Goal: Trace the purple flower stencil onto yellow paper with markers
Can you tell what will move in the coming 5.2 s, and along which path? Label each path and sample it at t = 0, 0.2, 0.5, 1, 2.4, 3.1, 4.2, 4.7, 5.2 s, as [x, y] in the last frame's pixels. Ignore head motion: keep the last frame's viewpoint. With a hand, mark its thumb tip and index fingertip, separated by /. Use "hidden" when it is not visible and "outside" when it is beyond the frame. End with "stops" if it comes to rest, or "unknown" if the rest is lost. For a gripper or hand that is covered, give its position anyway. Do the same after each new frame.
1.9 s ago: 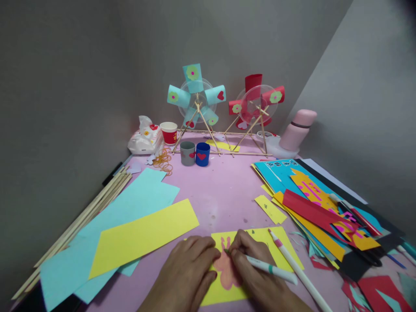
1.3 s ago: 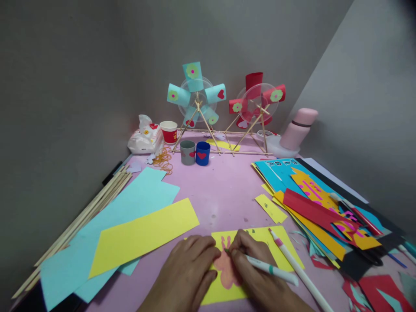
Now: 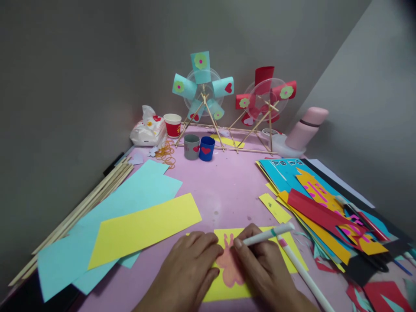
left hand: [215, 269]/[227, 260] [215, 268]/[227, 259] [215, 270]/[226, 261] [214, 269]/[226, 261] [211, 267]/[228, 263] [204, 268]/[231, 255] stops

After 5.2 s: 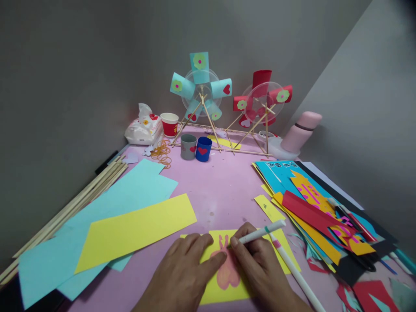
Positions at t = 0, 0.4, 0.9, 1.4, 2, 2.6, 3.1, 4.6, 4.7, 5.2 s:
right hand: [232, 236]/[236, 255] [230, 238]/[236, 258] [229, 238]/[235, 258] [234, 236]/[237, 254] [230, 238]/[237, 259] [234, 235]/[238, 254] [230, 237]/[236, 256] [227, 242]/[231, 262] stops

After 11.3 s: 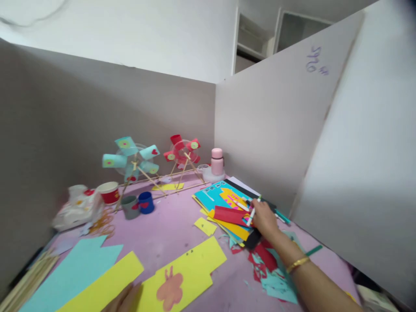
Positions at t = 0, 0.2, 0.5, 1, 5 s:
white marker with teal band: [252, 216] [251, 223] [248, 227] stops
white marker with pink band: [246, 208] [243, 210] [246, 212] [251, 217] [251, 217]
yellow card with dark butterfly drawing: [209, 254] [209, 254] [209, 254] hidden [193, 270]
right hand: [249, 209]/[251, 206] [250, 214]/[247, 213] [254, 217]/[240, 210] [198, 275]/[202, 264] [206, 272]/[201, 250]

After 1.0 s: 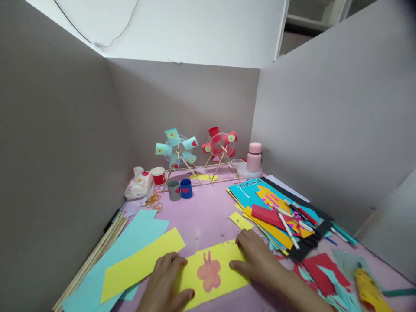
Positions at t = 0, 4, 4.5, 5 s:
yellow card with pink butterfly drawing: [209, 274] hidden [190, 248] [204, 278]
yellow card with dark butterfly drawing: hidden [228, 257] [254, 195] [224, 258]
right hand: [234, 263]/[238, 254] [241, 263]/[237, 240] [271, 202]/[268, 194] [242, 253]/[236, 244]

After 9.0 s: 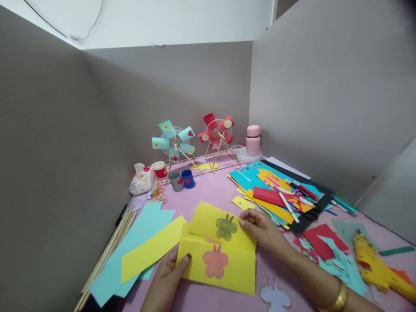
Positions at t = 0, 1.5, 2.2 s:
yellow card with pink butterfly drawing: [216, 263] [212, 230] hidden
yellow card with dark butterfly drawing: [224, 227] [218, 255] [212, 246]
left hand: [194, 251]/[197, 238] [185, 249]/[188, 242] [190, 253]/[179, 233]
right hand: [237, 223]/[241, 224] [232, 240]/[228, 242] [233, 245]/[232, 236]

